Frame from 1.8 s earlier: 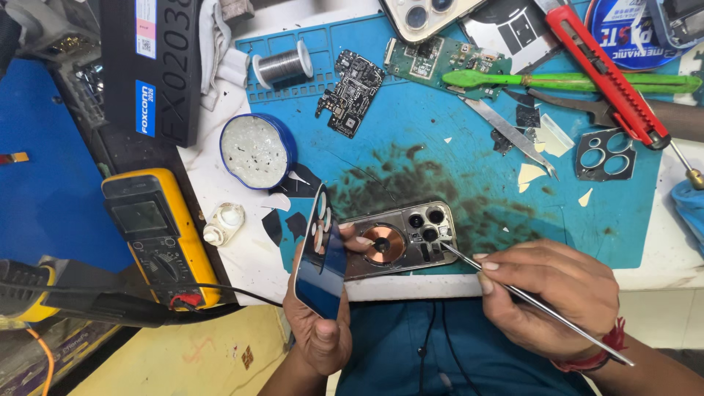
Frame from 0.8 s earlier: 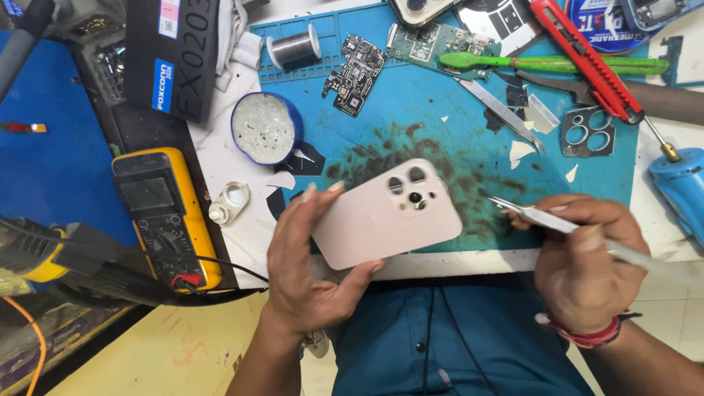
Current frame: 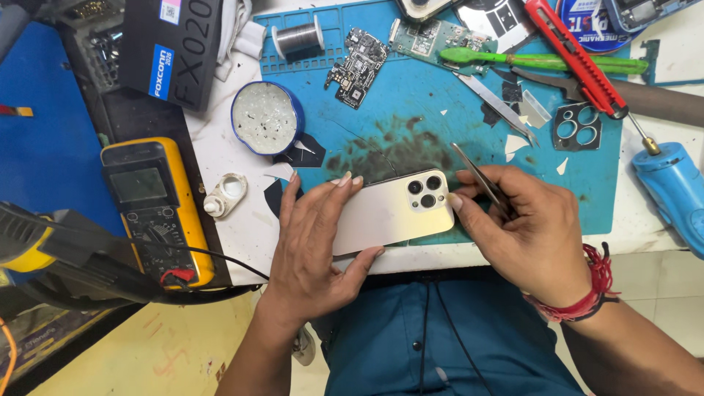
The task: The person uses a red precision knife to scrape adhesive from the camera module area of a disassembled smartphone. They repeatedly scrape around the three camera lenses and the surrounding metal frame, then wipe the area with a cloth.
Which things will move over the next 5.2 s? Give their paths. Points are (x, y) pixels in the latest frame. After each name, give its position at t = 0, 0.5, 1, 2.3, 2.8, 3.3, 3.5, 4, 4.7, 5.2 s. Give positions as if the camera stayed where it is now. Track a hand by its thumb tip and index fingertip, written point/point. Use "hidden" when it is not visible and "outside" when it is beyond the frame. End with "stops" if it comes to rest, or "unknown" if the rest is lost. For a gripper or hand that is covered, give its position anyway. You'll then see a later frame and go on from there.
cream phone back glass panel: (385, 215) (386, 214) (390, 213) (397, 213) (415, 210) (416, 211) (414, 210) (415, 213) (404, 253) (445, 320)
opened smartphone body: (391, 179) (391, 179) hidden hidden hidden hidden hidden hidden hidden (445, 302)
long steel tweezers: (485, 184) (485, 184) (485, 181) (472, 165) (475, 171) (473, 174) (473, 175) (472, 178) (481, 216) (510, 299)
left hand: (378, 249)/(347, 180) (380, 248)/(349, 177) (409, 244)/(384, 176) (413, 243)/(387, 167) (415, 240)/(403, 177) (414, 240)/(402, 177) (414, 239)/(400, 175) (414, 240)/(400, 175) (441, 272)/(403, 225) (427, 328)/(436, 303)
right hand: (456, 200)/(464, 174) (455, 204)/(464, 175) (458, 201)/(468, 175) (453, 182)/(463, 163) (453, 198)/(461, 173) (453, 205)/(463, 184) (454, 203)/(466, 187) (452, 208)/(467, 193) (445, 236)/(447, 220) (464, 316)/(461, 289)

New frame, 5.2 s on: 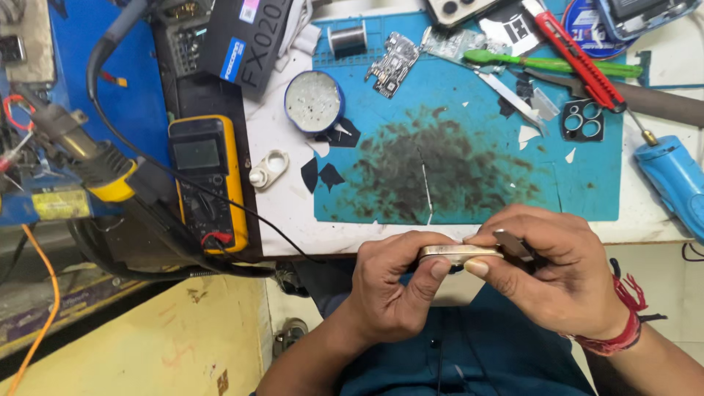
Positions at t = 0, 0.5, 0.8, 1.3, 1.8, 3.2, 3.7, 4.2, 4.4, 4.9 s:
cream phone back glass panel: (460, 263) (454, 299) (456, 311) (463, 323) (468, 320) (461, 301) (464, 297) (463, 300) (459, 297) (459, 294)
opened smartphone body: (460, 252) (455, 251) (457, 247) hidden hidden (467, 278) (472, 253) (469, 246) (467, 244) (464, 250)
long steel tweezers: (516, 246) (509, 236) (507, 226) (504, 214) (501, 215) (533, 275) (539, 224) (538, 224) (535, 223) (541, 235)
left hand: (445, 260)/(452, 245) (439, 262)/(452, 261) (437, 255)/(458, 268) (437, 247)/(462, 271) (440, 245)/(463, 272) (457, 293)/(460, 277) (447, 283)/(467, 258) (440, 269)/(467, 265) (437, 265)/(464, 261) (435, 263)/(463, 252)
right hand: (476, 266)/(473, 241) (474, 268)/(469, 252) (478, 261)/(471, 253) (481, 254)/(473, 254) (476, 254)/(473, 253) (493, 294)/(490, 276) (499, 265)/(490, 255) (494, 260)/(490, 253) (492, 260)/(488, 252) (490, 266)/(488, 254)

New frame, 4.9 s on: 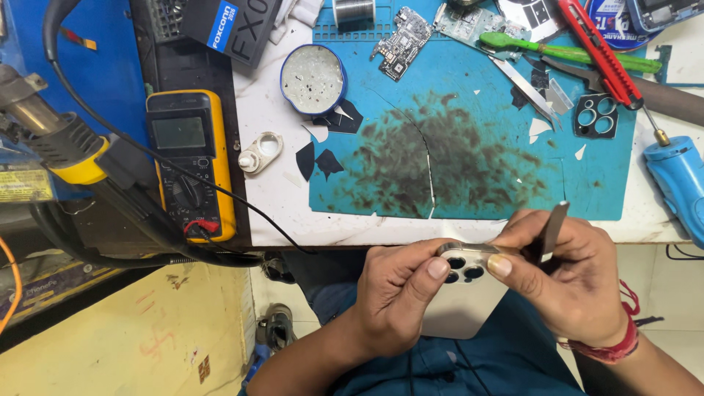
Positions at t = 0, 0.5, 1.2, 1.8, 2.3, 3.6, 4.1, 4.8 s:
cream phone back glass panel: (464, 293) (464, 283) (462, 276) (453, 264) (446, 227) (444, 232) (444, 228) (427, 207)
long steel tweezers: (551, 233) (560, 206) (546, 180) (530, 188) (547, 173) (547, 172) (551, 170) (539, 178)
left hand: (442, 261)/(470, 250) (435, 260)/(469, 237) (438, 256)/(468, 239) (428, 254)/(453, 225) (400, 232)/(414, 214) (391, 219)/(420, 214) (390, 213)/(417, 204) (439, 237)/(402, 170)
right hand: (495, 264)/(494, 251) (503, 241)/(501, 234) (507, 217)/(500, 214) (504, 218)/(491, 218) (525, 202)/(506, 199) (528, 203)/(513, 216) (535, 198)/(515, 218) (507, 201)/(493, 208)

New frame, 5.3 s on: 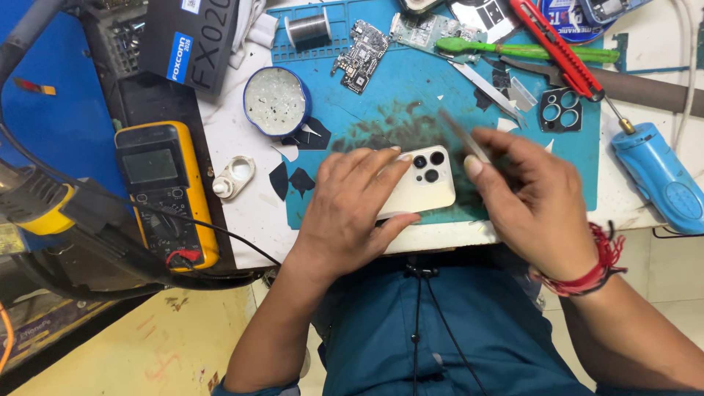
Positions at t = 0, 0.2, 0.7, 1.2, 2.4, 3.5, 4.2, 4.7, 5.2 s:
cream phone back glass panel: (403, 187) (405, 182) (410, 178) (419, 173) (416, 176) stops
long steel tweezers: (475, 148) (463, 100) (449, 93) stops
red utility knife: (554, 45) (554, 45) (543, 35) (513, 172) (512, 196) (557, 160) (517, 160) (517, 175) (509, 190)
left hand: (415, 219)/(404, 158) (414, 218)/(402, 164) (411, 206)/(406, 144) (422, 199)/(424, 135) (432, 200)/(421, 136) (429, 212)/(419, 137) (422, 204)/(400, 140) stops
right hand: (473, 163)/(474, 138) (479, 120)/(489, 104) (566, 72)/(559, 45) (520, 241)/(505, 153) (468, 175)/(471, 160) (511, 162)/(505, 145) (459, 176)/(447, 152) (465, 174)/(445, 162) (477, 184)/(448, 169)

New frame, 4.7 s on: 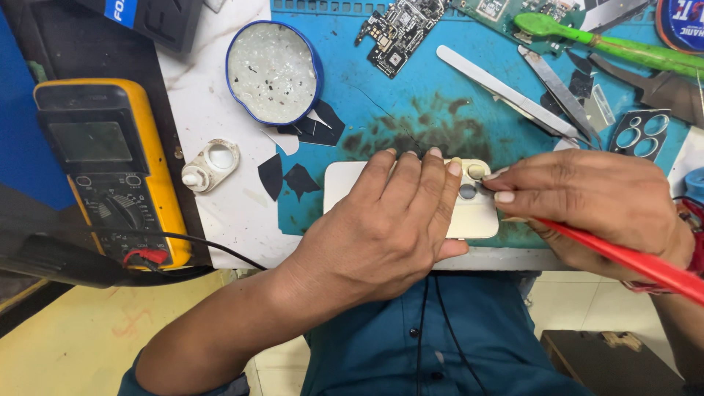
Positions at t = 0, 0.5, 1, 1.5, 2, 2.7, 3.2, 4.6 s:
cream phone back glass panel: (460, 209) (458, 213) (462, 212) (446, 216) (448, 217) (444, 217) (445, 215) (452, 212)
red utility knife: (616, 253) (593, 262) (666, 209) (678, 213) (653, 227) (651, 220) (645, 165) (657, 190)
left hand: (464, 248)/(448, 158) (466, 247)/(446, 158) (459, 247)/(455, 169) (462, 246)/(448, 158) (468, 242)/(439, 163) (466, 242)/(441, 161) (466, 244)/(444, 161) (471, 244)/(439, 169)
right hand: (521, 210)/(501, 194) (531, 221)/(502, 202) (615, 195)/(592, 191) (612, 212)/(555, 221) (571, 205)/(560, 174) (573, 201)/(563, 175) (579, 167)/(552, 161) (575, 174)/(566, 145)

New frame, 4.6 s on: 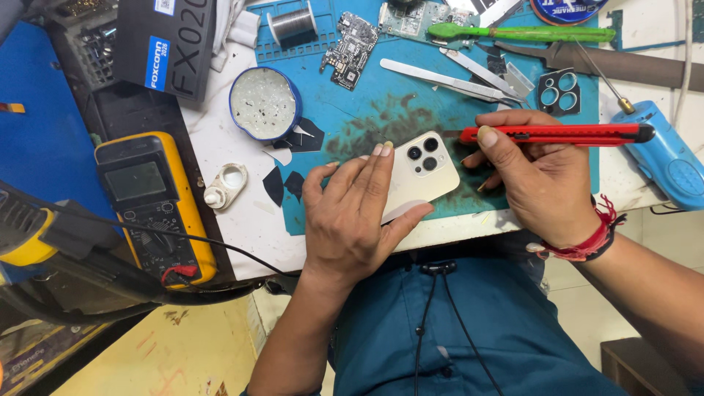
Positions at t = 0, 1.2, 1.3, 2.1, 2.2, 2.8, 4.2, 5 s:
cream phone back glass panel: (403, 183) (402, 181) (402, 181) (403, 184) (403, 184) (404, 186) (408, 235) (428, 270)
red utility knife: (552, 135) (546, 123) (545, 115) (527, 104) (528, 104) (536, 107) (604, 263) (576, 291)
left hand: (428, 208)/(382, 149) (426, 206)/(389, 145) (426, 206)/(388, 146) (427, 206)/(394, 139) unknown
right hand: (489, 138)/(482, 121) (489, 124)/(475, 122) (493, 119)/(479, 127) (489, 112)/(472, 123) (487, 111)/(470, 123) (492, 112)/(474, 124) (509, 231)/(511, 198) (481, 243)/(488, 224)

